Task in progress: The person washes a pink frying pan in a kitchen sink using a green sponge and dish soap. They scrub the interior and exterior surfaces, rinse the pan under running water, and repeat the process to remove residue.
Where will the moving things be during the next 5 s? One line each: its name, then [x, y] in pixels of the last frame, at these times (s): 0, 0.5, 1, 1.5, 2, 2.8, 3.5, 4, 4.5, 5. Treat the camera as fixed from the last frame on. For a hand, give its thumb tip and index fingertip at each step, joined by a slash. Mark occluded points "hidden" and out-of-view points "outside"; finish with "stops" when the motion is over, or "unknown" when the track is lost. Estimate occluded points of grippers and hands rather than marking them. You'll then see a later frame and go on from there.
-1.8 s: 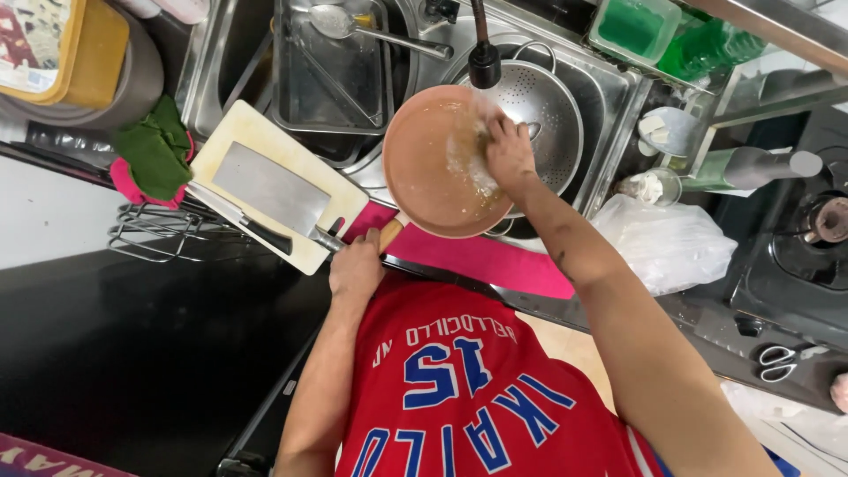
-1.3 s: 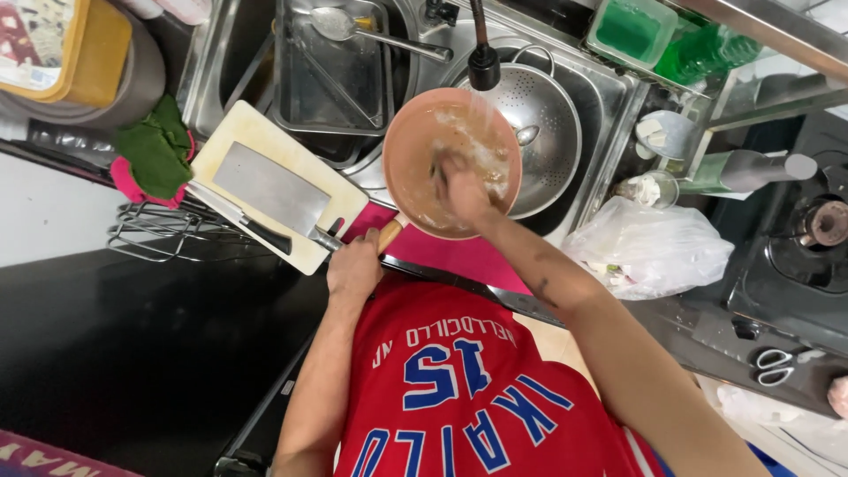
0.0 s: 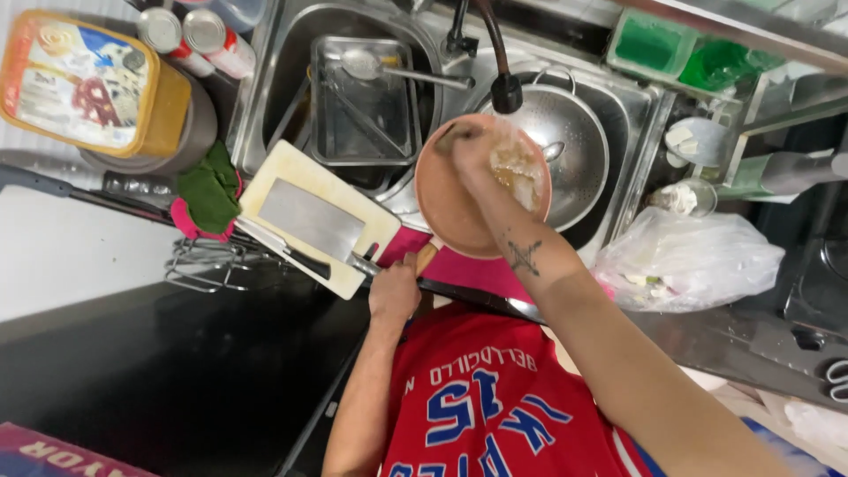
pink frying pan with wooden handle: [482, 186] [486, 187] [488, 194] [491, 193] [491, 192] [491, 197] [491, 195] [489, 199] [495, 204] [494, 209]
green scouring sponge: [450, 139] [485, 235] [535, 168] [498, 248] [493, 189] [487, 168] [461, 231] [497, 162] [547, 206] [491, 152]
left hand: [407, 284]/[408, 260] [412, 285]/[412, 263] [415, 290]/[417, 273] [415, 289]/[418, 270] [418, 291]/[418, 269] [418, 292]/[418, 269] [420, 294]/[418, 267] [418, 296]/[416, 272] [419, 295]/[420, 276] [418, 298]/[419, 282]
right hand: [457, 141]/[452, 137] [474, 246]/[475, 252] [534, 203]/[530, 179] [482, 262]/[492, 270] [494, 190]/[495, 195] [489, 183]/[489, 187] [452, 245]/[444, 240] [492, 191]/[494, 166] [552, 224]/[549, 217] [484, 185]/[477, 174]

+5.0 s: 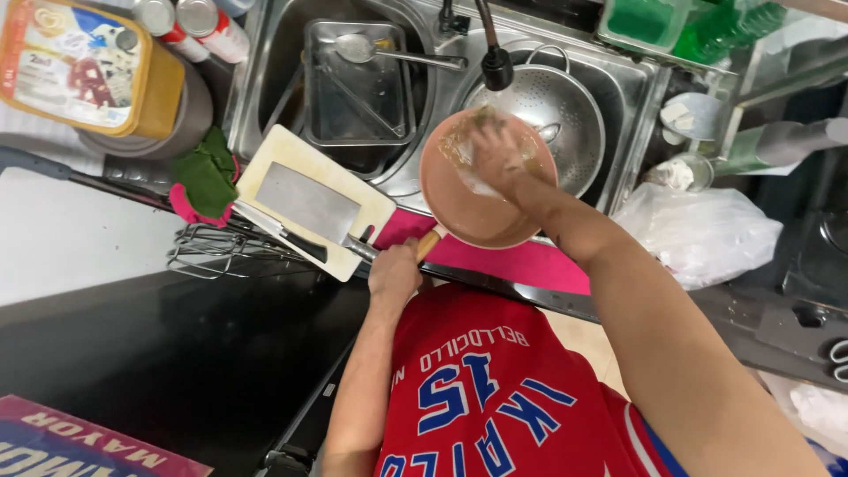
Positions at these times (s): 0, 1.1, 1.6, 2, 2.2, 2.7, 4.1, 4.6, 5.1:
green scouring sponge: [485, 122] [534, 199] [550, 175] [545, 158] [545, 182] [541, 201] [477, 117] [442, 190] [520, 169]
right hand: [478, 156]/[471, 146] [518, 221]/[536, 210] [552, 201]/[555, 194] [551, 169]/[549, 169] [560, 185]/[560, 187] [550, 205]/[548, 199] [478, 126]/[477, 126] [445, 198]/[442, 201] [513, 179]/[523, 165]

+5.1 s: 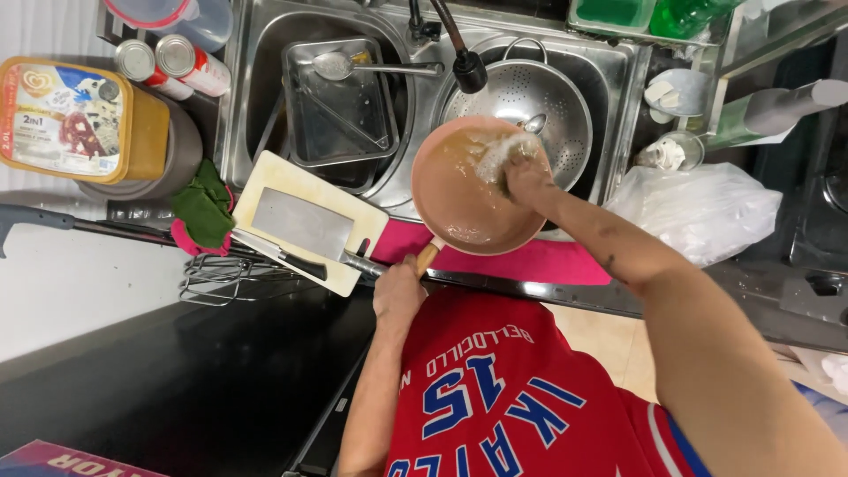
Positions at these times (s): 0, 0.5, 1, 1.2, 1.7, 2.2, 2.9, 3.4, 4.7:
pink frying pan with wooden handle: [481, 186] [478, 187] [466, 183] [462, 186] [464, 189] [506, 171] [522, 136] [518, 153] [519, 164]
green scouring sponge: [506, 170] [473, 135] [479, 101] [481, 92] [487, 67] [493, 36] outside outside [630, 85]
clear plastic tub of green dish soap: [611, 13] [611, 13] [611, 13] [611, 13] [611, 13] [611, 13] outside outside [581, 82]
left hand: [415, 285]/[413, 271] [412, 286]/[410, 273] [405, 285]/[403, 264] [404, 284]/[403, 263] [410, 293]/[410, 268] [440, 281]/[444, 271] [484, 282]/[475, 273] [452, 280]/[450, 264] [443, 278]/[438, 259]
right hand: [500, 181]/[509, 165] [468, 141]/[468, 133] [471, 97]/[468, 95] [472, 87]/[470, 75] [414, 33]/[424, 27] [482, 49]/[505, 46] outside [648, 19]/[654, 18] [625, 84]/[625, 74]

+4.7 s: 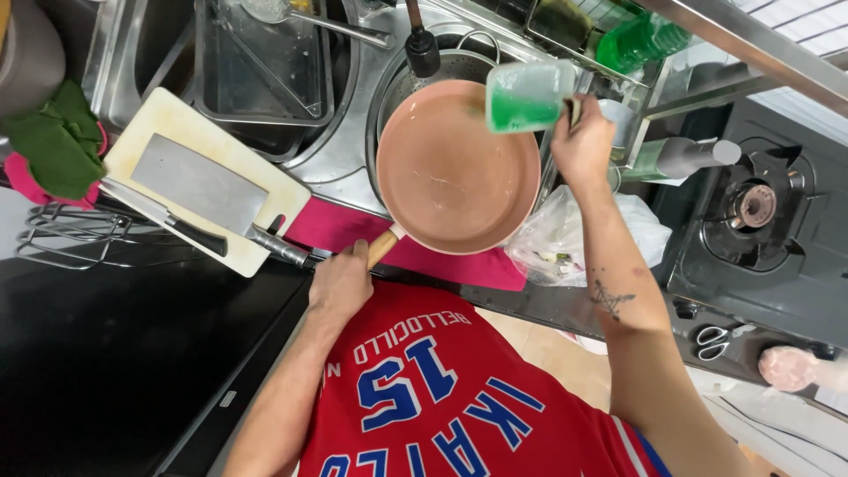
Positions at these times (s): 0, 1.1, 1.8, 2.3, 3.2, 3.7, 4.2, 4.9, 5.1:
pink frying pan with wooden handle: [458, 167] [448, 170] [386, 192] stops
green scouring sponge: [572, 111] [613, 36] [486, 153] [403, 230] [409, 173] [331, 223] [367, 153] [430, 185] [383, 247]
clear plastic tub of green dish soap: [529, 97] [581, 12] [560, 46] stops
left hand: [364, 275]/[361, 253] [357, 281]/[353, 262] [326, 311]/[321, 296] stops
right hand: [568, 109]/[570, 99] [610, 37]/[609, 49] [477, 99]/[481, 90] [397, 246]/[407, 218] [395, 200]/[412, 171] [344, 245]/[330, 230] [398, 172]/[384, 154] [433, 200]/[431, 189] [384, 253]/[374, 231]

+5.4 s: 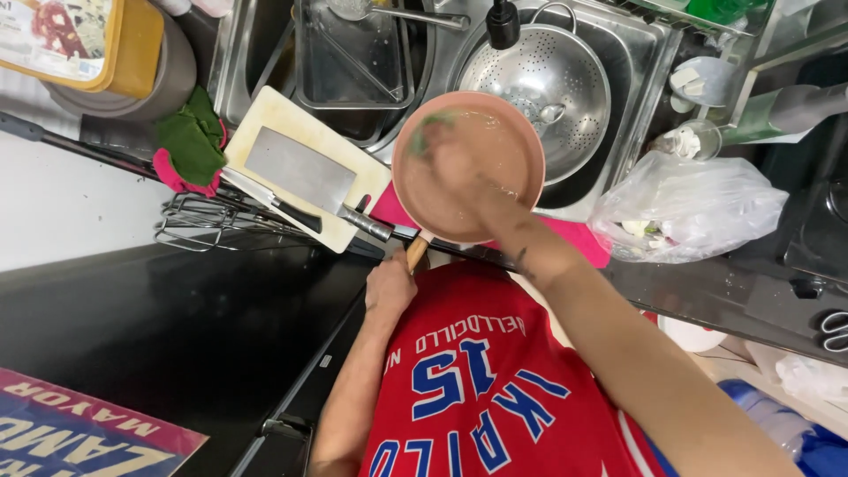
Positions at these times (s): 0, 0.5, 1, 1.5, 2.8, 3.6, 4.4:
green scouring sponge: [424, 134] [418, 198] [439, 218] [418, 132] [527, 129] [522, 202] [449, 123]
right hand: [427, 148]/[420, 137] [429, 213]/[423, 196] [443, 216]/[431, 204] [418, 130]/[425, 116] [533, 130]/[535, 132] [520, 209]/[519, 214] [453, 129]/[463, 119]

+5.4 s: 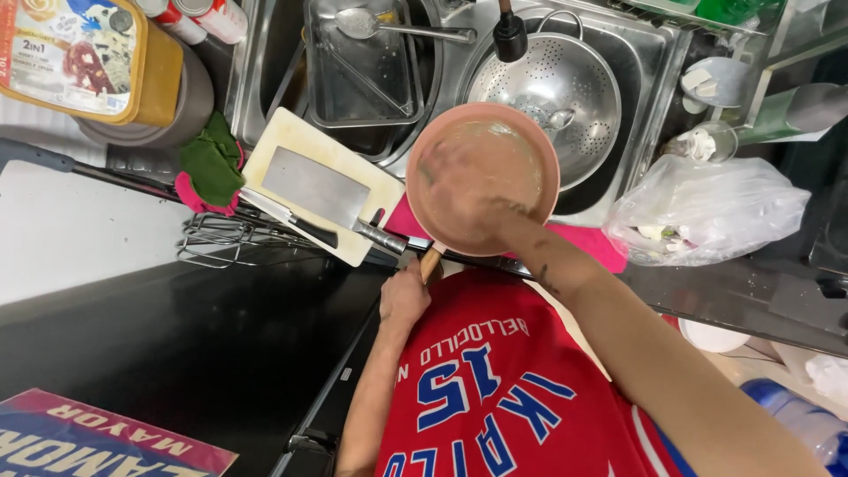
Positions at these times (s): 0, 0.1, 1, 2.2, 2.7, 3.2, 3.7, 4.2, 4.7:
pink frying pan with wooden handle: [482, 179] [483, 180] [481, 179] [487, 180] [533, 153] [605, 142] [612, 133] [565, 135] [562, 149]
green scouring sponge: [432, 166] [425, 199] [423, 214] [435, 209] [590, 183] hidden hidden hidden [612, 81]
left hand: [425, 286]/[418, 274] [424, 287]/[417, 274] [421, 287]/[416, 274] [427, 290]/[422, 276] [468, 272]/[463, 262] [499, 278]/[505, 267] [502, 296]/[506, 285] [501, 286]/[498, 276] [505, 285]/[506, 274]
right hand: [437, 184]/[428, 159] [424, 216]/[414, 184] [411, 223]/[416, 191] [435, 241]/[423, 224] [611, 185]/[605, 178] [641, 125]/[612, 113] [601, 115]/[575, 108] [659, 125]/[640, 61] [617, 110]/[601, 64]

